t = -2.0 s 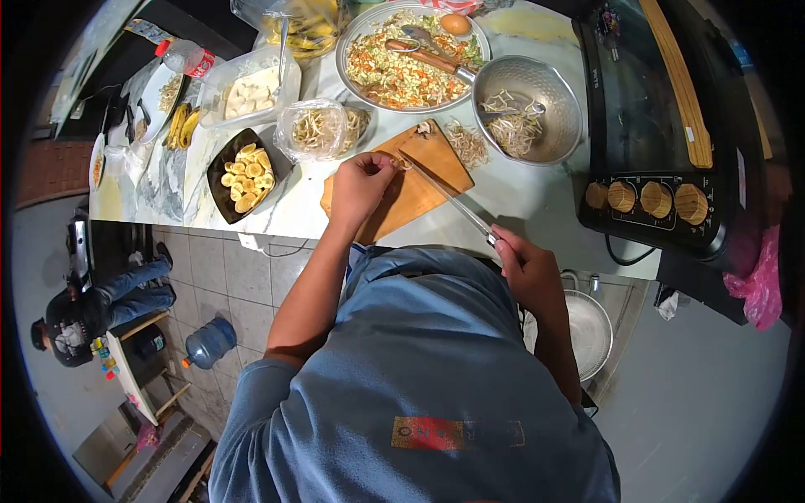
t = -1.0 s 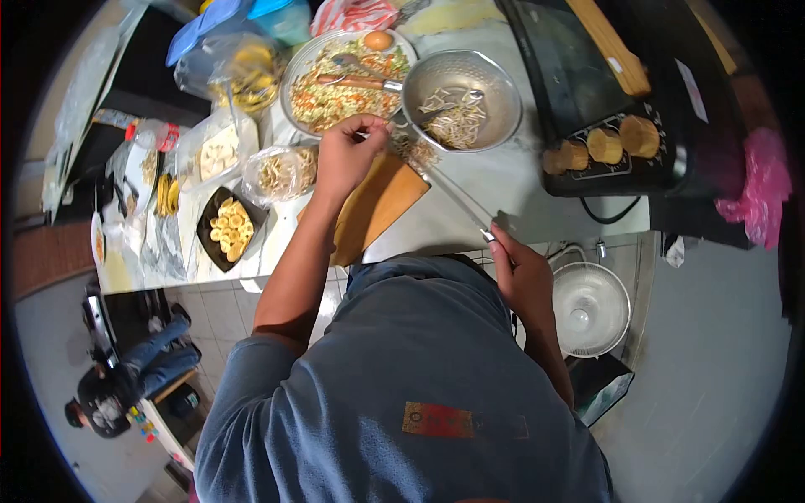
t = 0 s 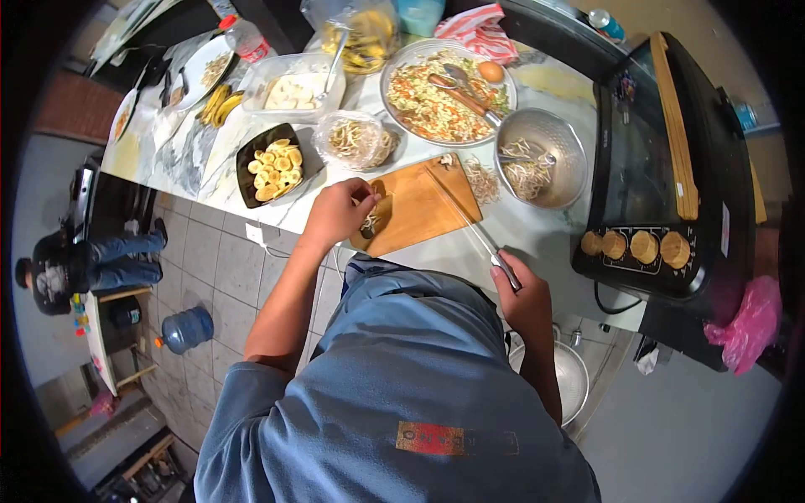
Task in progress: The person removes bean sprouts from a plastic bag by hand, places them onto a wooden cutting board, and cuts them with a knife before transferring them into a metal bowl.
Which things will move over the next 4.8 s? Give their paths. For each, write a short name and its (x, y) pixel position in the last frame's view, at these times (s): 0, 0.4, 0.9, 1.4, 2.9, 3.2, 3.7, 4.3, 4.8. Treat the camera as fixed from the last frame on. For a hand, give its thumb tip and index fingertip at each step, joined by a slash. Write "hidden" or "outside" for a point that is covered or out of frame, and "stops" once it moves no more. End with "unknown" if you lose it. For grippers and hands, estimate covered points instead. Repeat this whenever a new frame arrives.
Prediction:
long kitchen knife: (473, 226) (470, 224) (477, 228) (493, 231) (462, 237) (472, 237) (511, 247) (510, 264) (468, 234)
bean sprout: hidden (374, 197) (379, 202) (420, 187) (422, 192) (423, 194) (442, 177) (519, 157) hidden
left hand: (377, 197)/(368, 197) (366, 194)/(372, 185) (371, 195)/(371, 188) (410, 188)/(404, 180) (419, 201)/(407, 198) (419, 203)/(409, 200) (440, 182)/(429, 179) (509, 156)/(502, 150) (385, 197)/(380, 192)
right hand: (494, 270)/(501, 256) (493, 263)/(500, 245) (499, 273)/(506, 258) (511, 276)/(518, 263) (483, 285)/(487, 268) (491, 279)/(495, 263) (524, 289)/(527, 274) (518, 314)/(523, 299) (493, 279)/(496, 263)

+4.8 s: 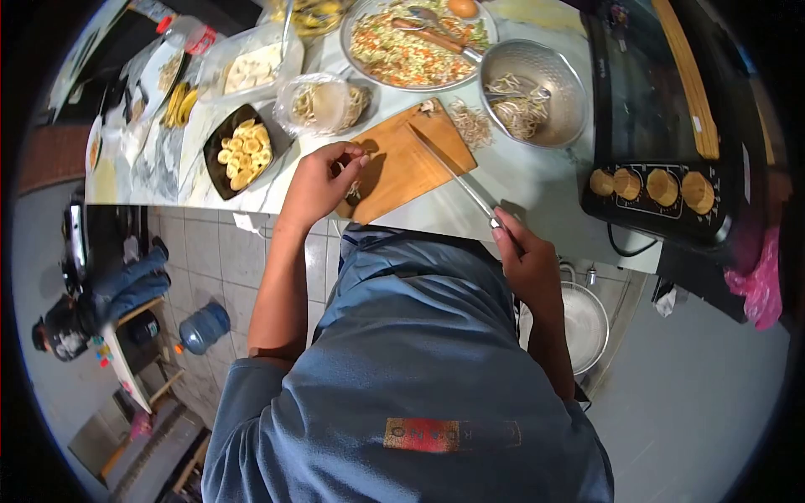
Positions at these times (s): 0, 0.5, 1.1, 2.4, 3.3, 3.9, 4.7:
long kitchen knife: (463, 185) (449, 175) (449, 173) (455, 177) (469, 191) (469, 199) (473, 202)
bean sprout: hidden hidden hidden (357, 155) (420, 150) stops
left hand: (363, 158)/(358, 154) (359, 211)/(324, 174) (352, 202)/(327, 173) (339, 159)/(336, 156) (408, 160)/(403, 142) (416, 156)/(405, 143) (417, 155)/(412, 139)
right hand: (497, 232)/(498, 213) (487, 220)/(488, 200) (487, 221)/(489, 203) (493, 231)/(494, 213) (506, 246)/(506, 228) (506, 250)/(507, 232) (508, 255)/(511, 236)

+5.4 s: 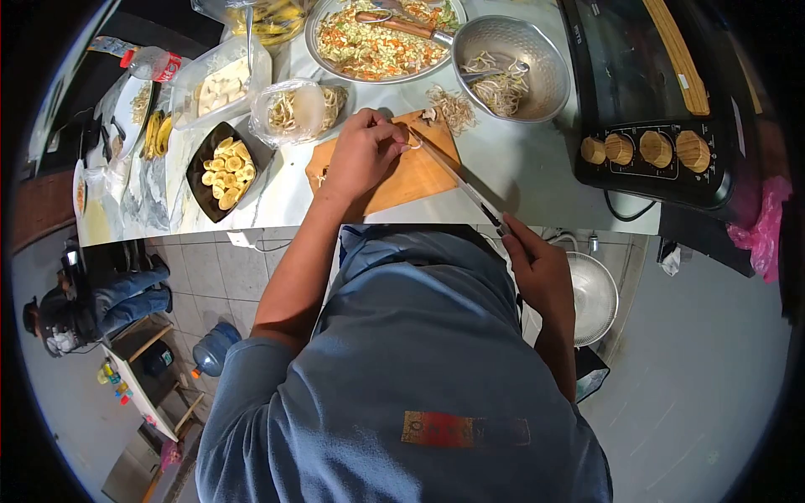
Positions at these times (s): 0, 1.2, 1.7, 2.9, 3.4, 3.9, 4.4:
long kitchen knife: (468, 189) (498, 175) (503, 194) (462, 158) (475, 150) (455, 171) (453, 174)
bean sprout: (414, 142) (425, 109) (485, 75) hidden hidden hidden hidden
bean sprout: hidden hidden hidden (363, 148) (400, 134) (392, 142) (390, 142)
left hand: (403, 149)/(397, 138) (413, 113)/(405, 108) (472, 75)/(470, 65) (347, 154)/(339, 151) (398, 139)/(390, 138) (386, 142)/(377, 145) (385, 138)/(376, 143)
right hand: (506, 240)/(506, 220) (523, 224)/(528, 204) (529, 244)/(532, 226) (501, 201)/(500, 181) (515, 203)/(514, 183) (500, 214)/(498, 197) (499, 218)/(497, 197)

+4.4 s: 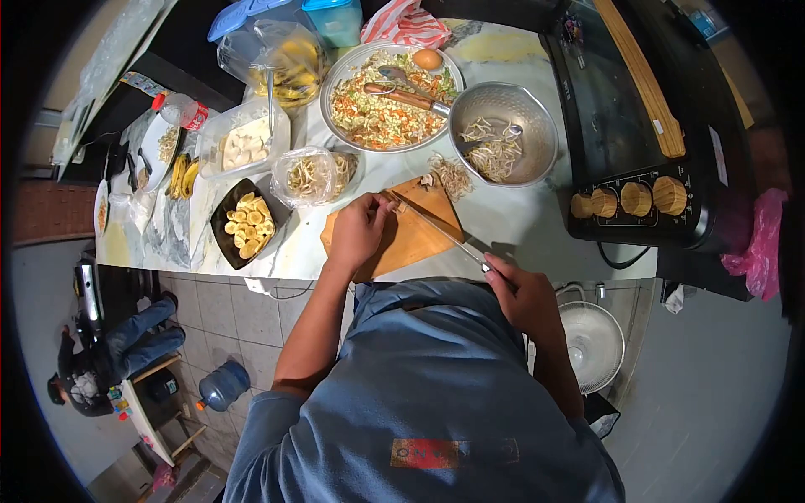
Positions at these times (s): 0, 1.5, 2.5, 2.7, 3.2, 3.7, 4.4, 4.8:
long kitchen knife: (449, 238) (489, 250) (446, 223) (451, 223) (449, 220) (453, 220) (503, 256) (513, 267)
bean sprout: hidden hidden hidden hidden hidden (351, 215) (460, 156) (500, 150)
left hand: (390, 204)/(382, 209) (422, 157)/(423, 143) (368, 225)/(363, 219) (345, 224)/(338, 221) (348, 222)/(340, 220) (353, 218)/(345, 215) (458, 163)/(449, 161) (494, 149)/(486, 141)
right hand: (490, 277)/(490, 258) (514, 290)/(518, 274) (484, 260)/(484, 241) (488, 261)/(489, 242) (487, 258)/(487, 239) (491, 259)/(491, 242) (528, 307)/(531, 289) (534, 323)/(538, 307)

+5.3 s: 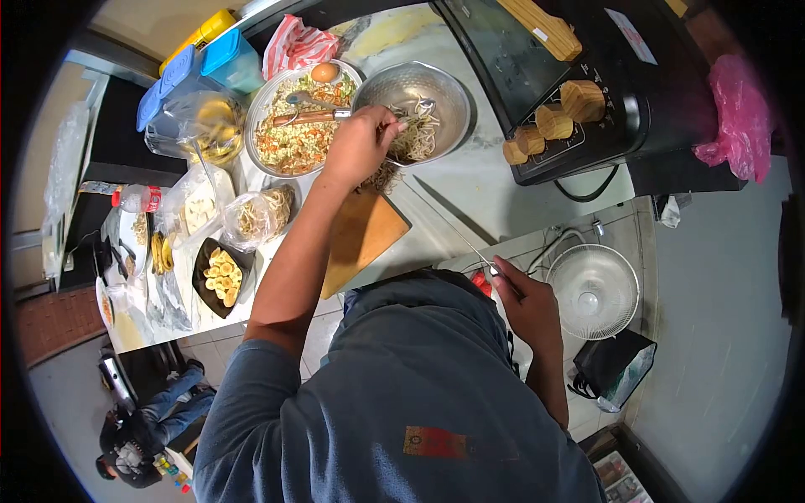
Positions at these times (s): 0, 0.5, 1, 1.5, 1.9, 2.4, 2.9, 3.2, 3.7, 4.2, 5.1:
long kitchen knife: (455, 233) (444, 228) (383, 227) (360, 230) (372, 223) (380, 227) (382, 228) (394, 224) (407, 222) (381, 238) (371, 242)
bean sprout: hidden hidden hidden hidden (303, 260) (296, 265) (296, 259) (316, 234) (336, 216) (329, 219) (330, 218)
left hand: (398, 126)/(389, 122) (370, 127)/(371, 113) (302, 239)/(302, 226) (301, 279)/(295, 276) (296, 270)/(293, 269) (291, 272)/(289, 270) (291, 270)/(289, 268) (310, 245)/(307, 245) (322, 243)/(312, 230) (324, 226)/(318, 219) (326, 225)/(323, 224)
right hand: (495, 281)/(497, 260) (486, 273)/(488, 253) (429, 250)/(426, 231) (408, 245)/(402, 227) (418, 245)/(414, 226) (424, 250)/(422, 231) (428, 250)/(425, 231) (440, 249)/(438, 231) (451, 252)/(451, 234) (427, 263)/(428, 251) (410, 274)/(415, 262)

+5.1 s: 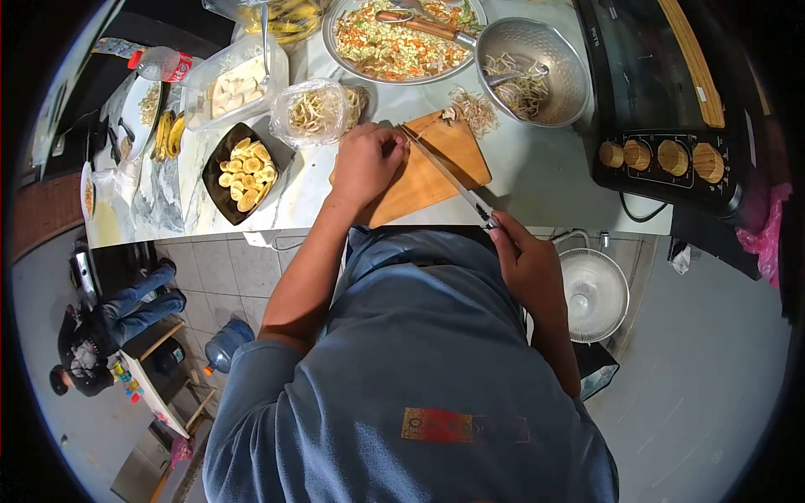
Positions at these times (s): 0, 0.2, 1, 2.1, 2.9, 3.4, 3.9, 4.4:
long kitchen knife: (457, 184) (454, 183) (522, 204) (525, 196) (522, 203) (466, 177) (476, 206) (475, 188)
bean sprout: (407, 141) (408, 142) (458, 107) (462, 108) hidden hidden hidden hidden
left hand: (400, 146)/(396, 144) (401, 147)/(395, 144) (454, 106)/(448, 103) (461, 110)/(452, 107) (435, 80)/(429, 73) (376, 173)/(375, 163) (379, 166)/(392, 152) (388, 163)/(372, 157)
right hand: (494, 232)/(495, 220) (491, 233)/(494, 215) (550, 257)/(551, 239) (555, 249)/(556, 233) (550, 246)/(548, 229) (508, 227)/(508, 209) (513, 266)/(514, 248) (517, 241)/(516, 223)

